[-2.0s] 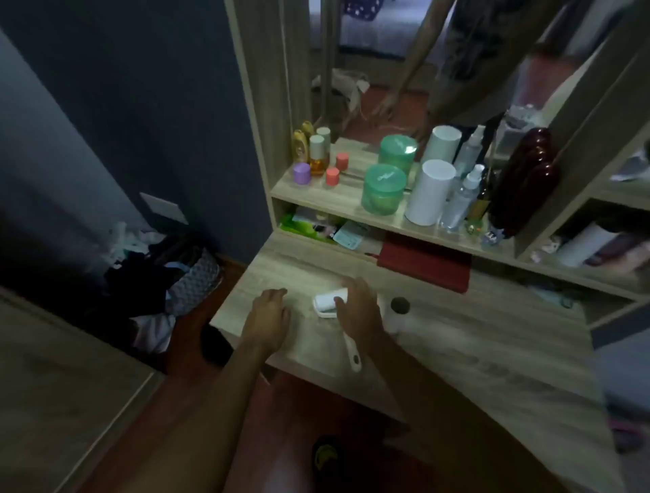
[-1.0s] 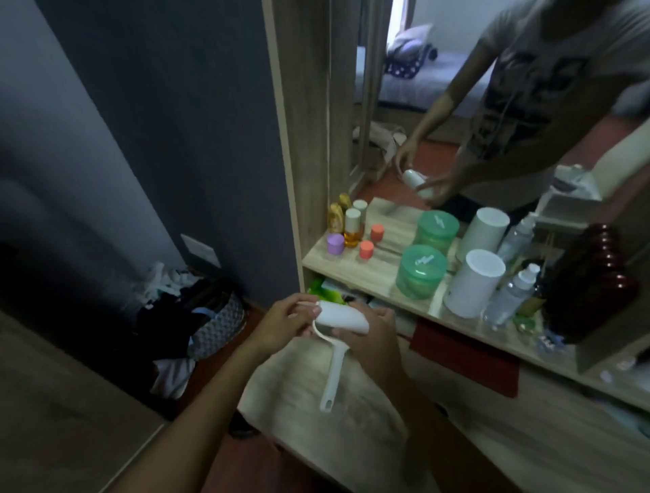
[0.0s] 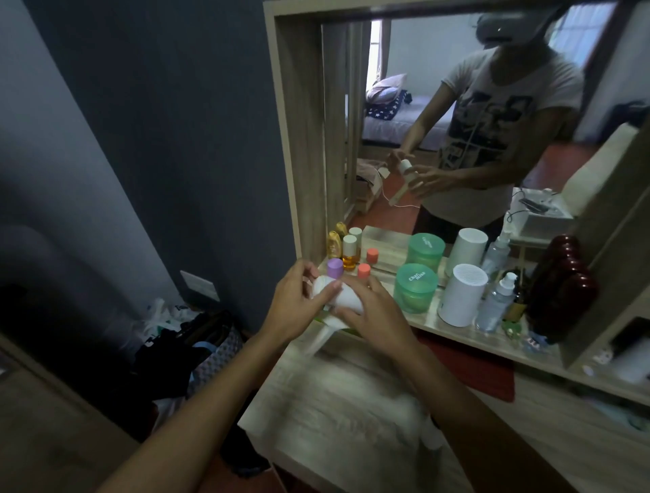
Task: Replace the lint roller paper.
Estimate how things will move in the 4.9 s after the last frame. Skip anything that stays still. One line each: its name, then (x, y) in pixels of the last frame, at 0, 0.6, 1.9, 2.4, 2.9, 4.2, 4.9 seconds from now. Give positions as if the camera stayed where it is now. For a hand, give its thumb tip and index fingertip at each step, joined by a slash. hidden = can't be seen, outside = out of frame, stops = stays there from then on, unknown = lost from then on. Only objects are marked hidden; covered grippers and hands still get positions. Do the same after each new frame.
white lint roller handle: (327, 330) (325, 360) (346, 372) (339, 370) (335, 379) stops
white lint paper roll: (340, 296) (340, 312) (384, 331) (386, 342) (352, 352) (372, 371) (358, 345)
left hand: (337, 284)/(320, 279) (337, 270)/(327, 297) (325, 356)/(324, 363) (324, 374)/(320, 367) (342, 323)/(350, 329) (301, 399)/(302, 402) (343, 369)/(359, 372)
right hand: (334, 308)/(337, 273) (319, 322)/(329, 302) (371, 312)/(372, 329) (371, 328)/(376, 342) (332, 342)/(347, 359) (360, 352)/(359, 369) (352, 332)/(363, 335)

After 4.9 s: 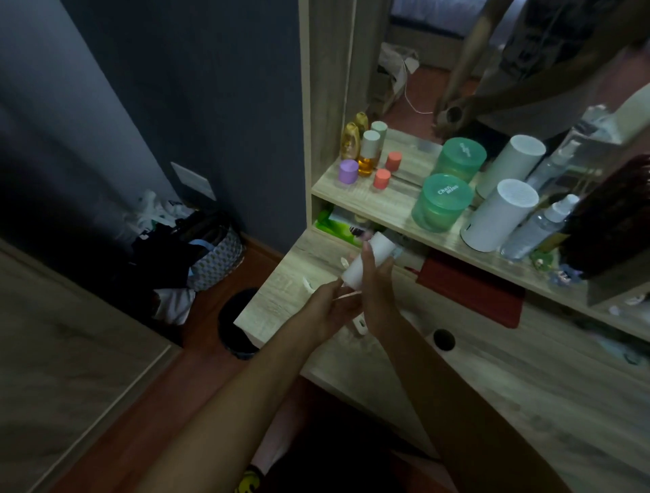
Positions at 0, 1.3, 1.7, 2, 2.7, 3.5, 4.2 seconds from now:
white lint paper roll: (368, 260) (358, 279) (357, 280) (357, 282) (362, 271) (360, 271) (373, 271)
left hand: (348, 284)/(366, 288) (336, 284)/(345, 284) (332, 284)/(341, 281) (331, 286)/(340, 284) (331, 280)/(342, 270) (331, 282)/(344, 272) (325, 298)/(334, 293)
right hand: (363, 246)/(374, 250) (360, 274)/(358, 270) (359, 275)/(355, 274) (360, 277)/(359, 276) (365, 267)/(365, 265) (359, 267)/(373, 259) (373, 268)/(389, 259)

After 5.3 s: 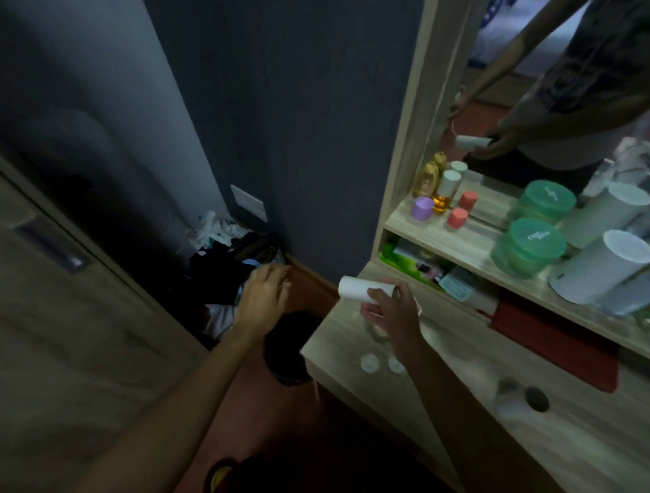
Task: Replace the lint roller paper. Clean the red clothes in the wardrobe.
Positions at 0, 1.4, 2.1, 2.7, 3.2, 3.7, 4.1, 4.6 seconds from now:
white lint paper roll: (366, 291) (306, 353) (297, 362) stops
white lint paper roll: (522, 403) (522, 403) (522, 403) (522, 403) (517, 398) (512, 394) (477, 334) (448, 314)
left hand: (283, 285)/(284, 269) (278, 331)/(274, 328) (263, 311)/(262, 301) (247, 218)/(254, 190) (393, 286)/(400, 255) (399, 346)/(404, 321) (388, 359)/(385, 343) (377, 359)/(370, 345)
right hand: (370, 291)/(380, 283) (300, 357)/(300, 348) (280, 344)/(294, 332) (278, 252)/(307, 225) (465, 360)/(499, 334) (509, 403)/(517, 383) (489, 331)/(499, 327) (467, 309)/(474, 306)

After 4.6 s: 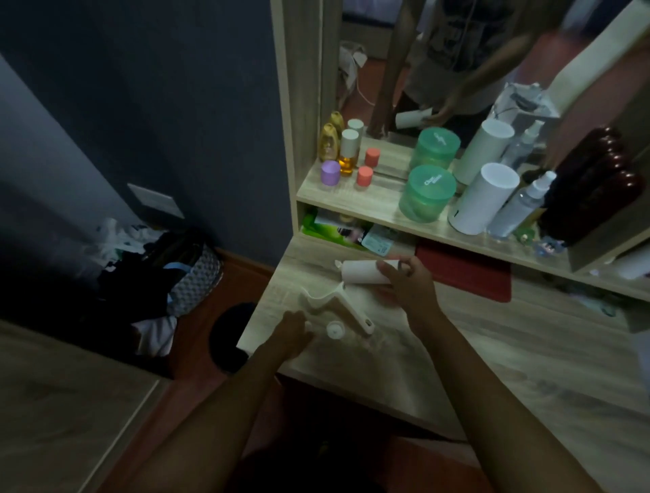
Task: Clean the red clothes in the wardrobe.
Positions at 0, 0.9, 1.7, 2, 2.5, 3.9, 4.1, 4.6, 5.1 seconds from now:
white lint roller handle: (346, 301) (346, 301) (346, 301) (346, 301) hidden (345, 289) (346, 276) (375, 258) (395, 240)
white lint paper roll: (370, 271) (284, 199) (268, 240) (276, 239) (294, 226) (296, 226) (294, 223) (341, 225) (359, 207)
round white end cap: hidden hidden (248, 236) (253, 236) (266, 228) hidden hidden hidden hidden
round white end cap: (335, 329) (335, 329) (328, 331) (330, 300) (336, 230) hidden hidden hidden hidden
left hand: (315, 331)/(306, 320) (268, 168)/(294, 189) (265, 218)/(269, 231) (268, 218)/(274, 231) (281, 209)/(289, 224) (292, 209)/(297, 204) (289, 209)/(299, 204) (333, 207)/(337, 196) (345, 188)/(349, 168)
right hand: (381, 263)/(387, 258) (311, 200)/(318, 186) (326, 322)/(324, 315) (319, 290)/(320, 283) (333, 229)/(333, 223) (327, 280)/(343, 283) (339, 279)/(340, 285) (373, 239)/(376, 236) (396, 218)/(402, 216)

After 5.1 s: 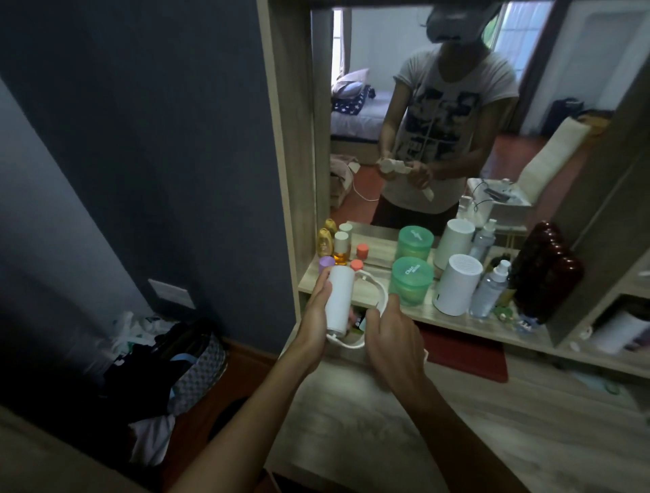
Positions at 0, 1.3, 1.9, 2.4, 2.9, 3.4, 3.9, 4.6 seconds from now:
white lint roller handle: (378, 323) (377, 318) (364, 305) (176, 278) outside outside outside outside
white lint paper roll: (339, 300) (353, 289) (345, 281) (181, 254) outside outside outside outside
wooden sliding wardrobe door: (21, 454) (21, 454) (21, 454) (21, 454) (21, 454) outside outside hidden
left hand: (334, 282)/(338, 266) (348, 268)/(351, 254) (344, 258)/(349, 235) (115, 221)/(106, 195) outside outside outside outside
right hand: (376, 305)/(383, 303) (377, 255)/(366, 268) (361, 236)/(347, 262) (208, 293)/(225, 300) outside outside outside outside

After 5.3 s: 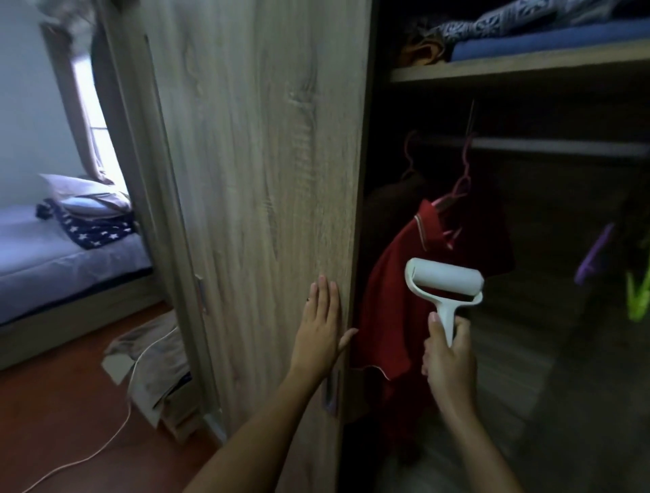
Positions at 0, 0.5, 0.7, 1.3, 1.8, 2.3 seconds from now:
white lint roller handle: (446, 311) (406, 294) (402, 296) (405, 299) (462, 289) (387, 269)
white lint paper roll: (445, 276) (403, 261) (398, 264) (402, 268) (458, 257) (376, 238)
wooden sliding wardrobe door: (274, 224) (225, 224) (215, 223) (201, 217) (204, 212) (204, 212)
red shirt on a hanger: (416, 310) (416, 310) (416, 310) (416, 310) (408, 313) (366, 306)
left hand: (357, 329)/(327, 284) (306, 302)/(279, 263) (293, 296)/(268, 258) (280, 286)/(256, 252) (365, 291)/(357, 292) (305, 254)/(306, 261)
right hand: (433, 314)/(430, 324) (395, 291)/(396, 309) (390, 294)/(391, 312) (394, 297)/(394, 315) (446, 291)/(457, 291) (379, 275)/(383, 266)

